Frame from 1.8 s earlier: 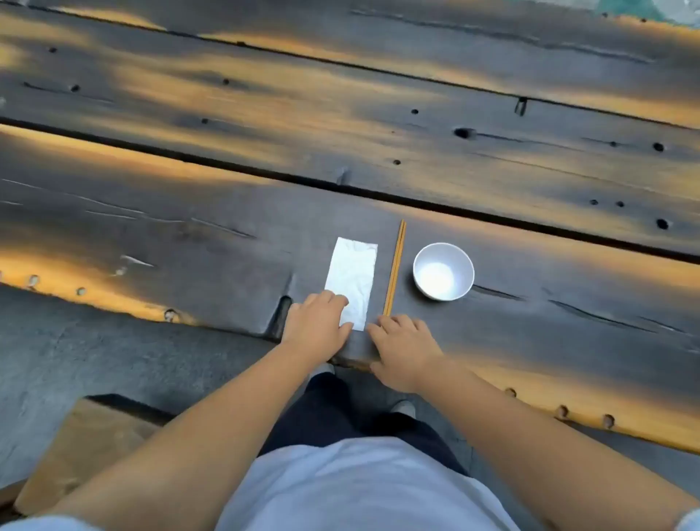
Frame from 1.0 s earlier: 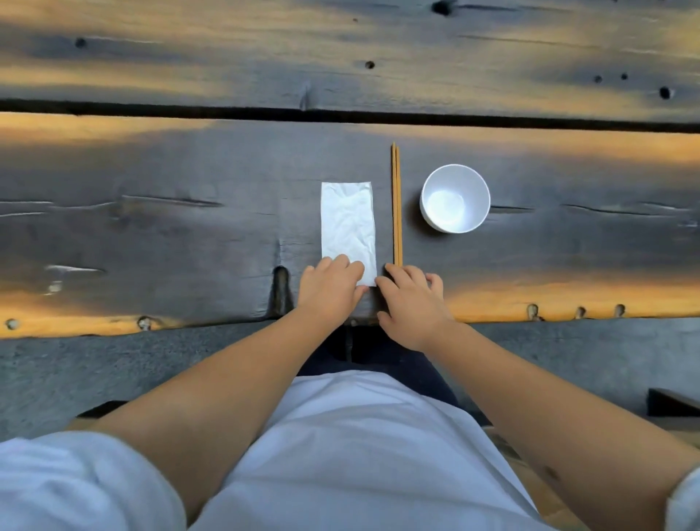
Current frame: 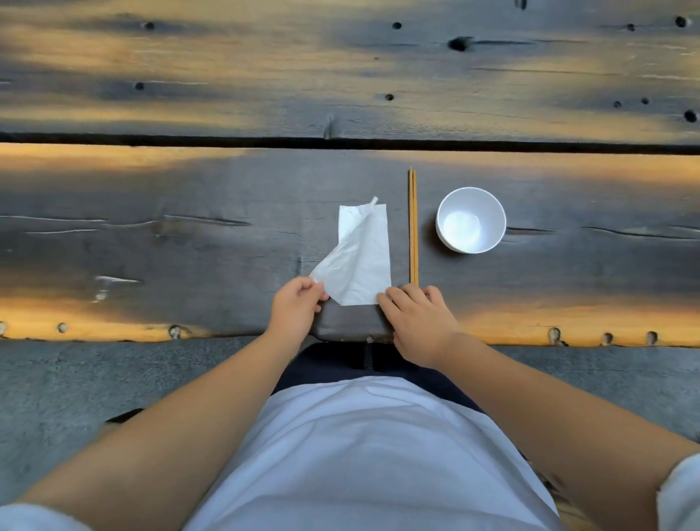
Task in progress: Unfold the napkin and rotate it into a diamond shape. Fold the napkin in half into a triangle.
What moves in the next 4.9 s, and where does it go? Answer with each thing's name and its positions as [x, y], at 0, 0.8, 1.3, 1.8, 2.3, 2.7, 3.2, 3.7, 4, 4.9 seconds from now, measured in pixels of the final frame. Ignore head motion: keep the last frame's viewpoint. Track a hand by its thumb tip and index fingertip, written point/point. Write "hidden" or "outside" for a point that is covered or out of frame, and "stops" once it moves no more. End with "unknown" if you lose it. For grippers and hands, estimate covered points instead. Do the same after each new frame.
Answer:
white paper napkin: [359, 259] [347, 246] [342, 256] [341, 257] [342, 259] [344, 259] [344, 269] [342, 274] [341, 282] [328, 282]
left hand: [319, 286]/[322, 294] [352, 294]/[341, 250] [316, 296]/[310, 255] [317, 277]/[305, 234] [321, 304]/[300, 260] [327, 348]/[334, 296] [302, 334]/[324, 294] [302, 336]/[319, 296] [300, 332]/[314, 295] [293, 326]/[303, 308]
right hand: [402, 335]/[387, 300] [369, 322]/[367, 273] [384, 304]/[374, 274] [367, 294]/[368, 256] [378, 279]/[377, 243] [368, 349]/[364, 298] [381, 349]/[369, 299] [387, 351]/[374, 300] [385, 350]/[369, 302] [362, 347]/[348, 297]

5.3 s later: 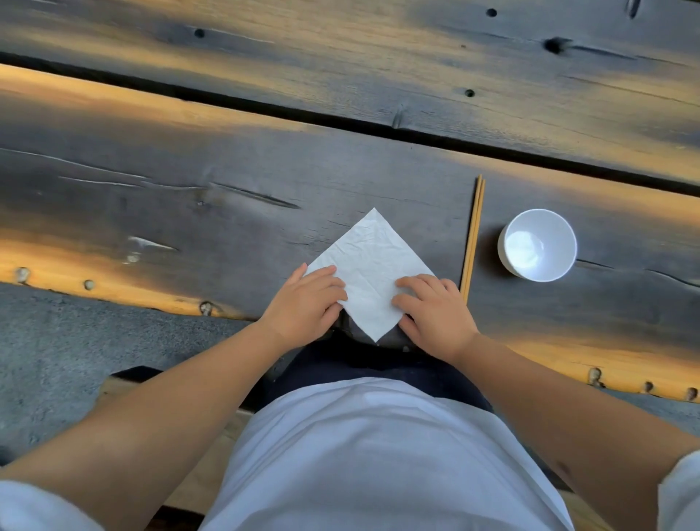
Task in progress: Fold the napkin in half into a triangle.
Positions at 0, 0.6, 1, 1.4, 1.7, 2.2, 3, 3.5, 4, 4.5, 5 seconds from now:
white paper napkin: [372, 275] [377, 260] [372, 255] [371, 249] [371, 247] [370, 247] [353, 249] [357, 245] stops
left hand: [335, 302]/[339, 303] [347, 270]/[342, 276] [333, 253]/[333, 260] [332, 241]/[324, 253] [334, 234]/[323, 246] [336, 235]/[317, 241] [311, 296]/[308, 250] [287, 287]/[274, 250] [288, 259]/[291, 262] [299, 271]/[287, 263] [284, 266]/[279, 268]
right hand: [405, 316]/[400, 309] [407, 273]/[415, 287] [407, 251]/[409, 267] [407, 242]/[409, 254] [408, 238]/[408, 250] [408, 239]/[411, 251] [367, 261]/[376, 219] [373, 263]/[387, 217] [396, 320]/[398, 283] [396, 319]/[395, 283] [402, 321]/[395, 284]

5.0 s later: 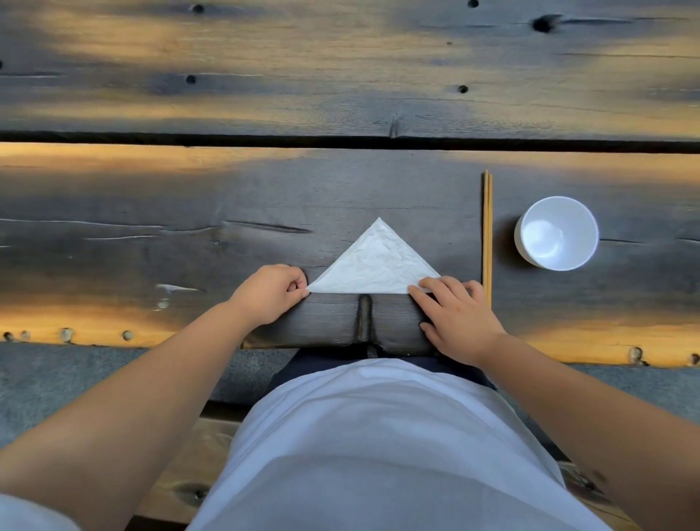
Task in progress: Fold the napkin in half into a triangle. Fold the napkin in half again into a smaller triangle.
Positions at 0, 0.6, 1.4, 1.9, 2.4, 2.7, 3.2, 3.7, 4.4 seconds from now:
white paper napkin: [377, 264] [375, 264] [375, 245] [387, 249] [384, 249] [380, 253] [380, 264] [375, 278] [373, 269]
left hand: [305, 291]/[300, 294] [343, 333]/[338, 285] [355, 309]/[349, 268] [351, 284]/[349, 260] [349, 307]/[363, 266] [341, 313]/[352, 263] [335, 354]/[355, 298] [345, 336]/[347, 323] [353, 305]/[353, 306]
right hand: [428, 328]/[417, 292] [422, 335]/[427, 289] [401, 334]/[411, 284] [387, 333]/[389, 307] [409, 283]/[409, 255] [399, 308]/[402, 266] [398, 342]/[397, 287] [394, 350]/[394, 298] [392, 335]/[395, 285]

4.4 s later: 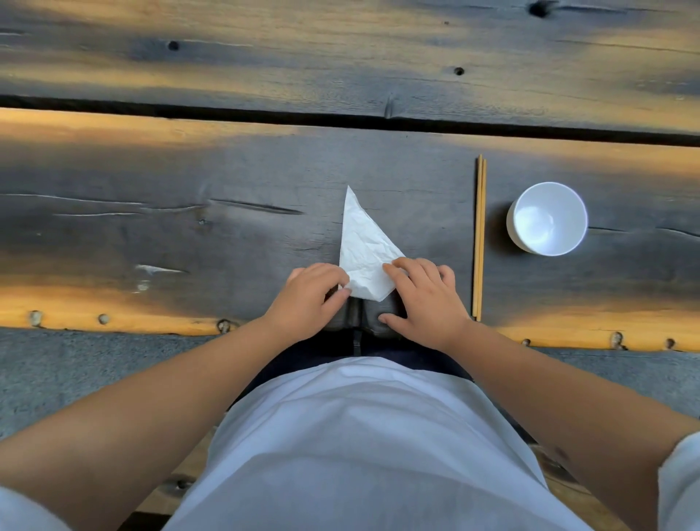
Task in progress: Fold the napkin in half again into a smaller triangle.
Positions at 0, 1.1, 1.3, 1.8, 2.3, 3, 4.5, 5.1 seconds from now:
white paper napkin: [366, 252] [370, 235] [370, 235] [366, 234] [364, 241] [356, 234] [367, 234] [365, 238]
left hand: [346, 288]/[345, 289] [355, 247]/[346, 250] [353, 250]/[343, 255] [352, 258]/[341, 263] [354, 260]/[344, 255] [346, 242]/[341, 241] [346, 247]/[340, 255] [348, 253]/[337, 259]
right hand: [383, 319]/[388, 268] [389, 230]/[389, 233] [391, 230]/[389, 237] [380, 223]/[386, 217] [373, 223]/[376, 228] [361, 213]/[364, 218] [346, 192]/[360, 194] [343, 201]/[351, 200]

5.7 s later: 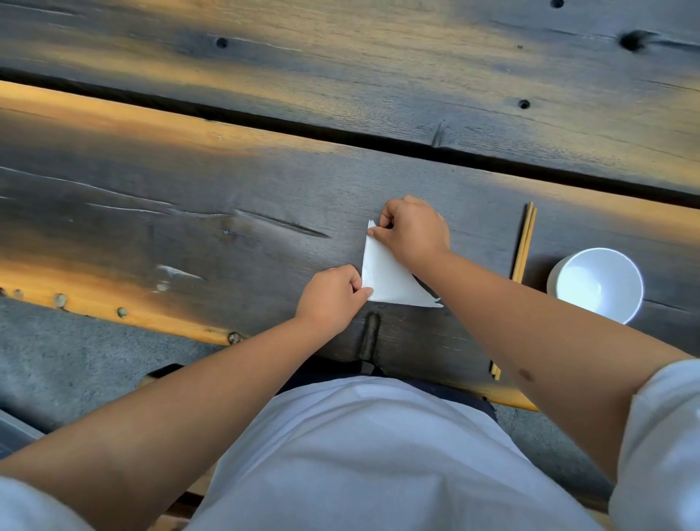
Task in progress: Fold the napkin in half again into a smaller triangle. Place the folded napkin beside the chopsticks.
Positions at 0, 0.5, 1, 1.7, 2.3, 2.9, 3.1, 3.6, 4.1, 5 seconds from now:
white paper napkin: [389, 276] [390, 275] [388, 275] [381, 272] [382, 271] [399, 265] [403, 265] [414, 274] [410, 269] [445, 306]
left hand: [368, 285]/[356, 290] [366, 305]/[363, 275] [370, 327]/[367, 274] [380, 289]/[366, 236] [382, 294]/[364, 237] [373, 282]/[356, 257] [377, 271]/[368, 268] [393, 285]/[388, 284] [385, 277]/[381, 271] [471, 263]/[459, 268]
right hand: [372, 226]/[385, 229] [435, 233]/[438, 225] [411, 358]/[416, 307] [398, 334]/[398, 284] [412, 338]/[415, 289] [416, 299]/[435, 287] [415, 299]/[425, 296] [419, 308]/[429, 307] [406, 307]/[403, 304] [455, 358]/[447, 358]

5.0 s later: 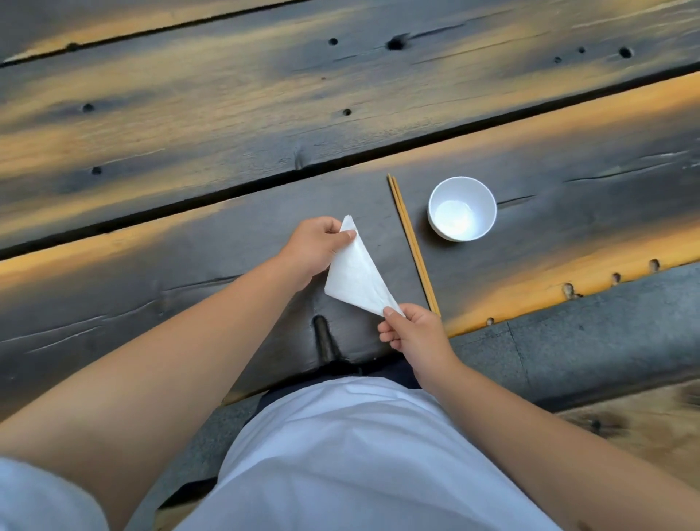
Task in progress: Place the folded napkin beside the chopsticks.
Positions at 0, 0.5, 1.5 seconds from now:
white paper napkin: [354, 275] [382, 262] [379, 256]
left hand: [355, 233]/[348, 241] [387, 219]/[376, 232] [380, 210]/[373, 213]
right hand: [385, 311]/[379, 315] [406, 296]/[400, 299] [404, 285]/[401, 295]

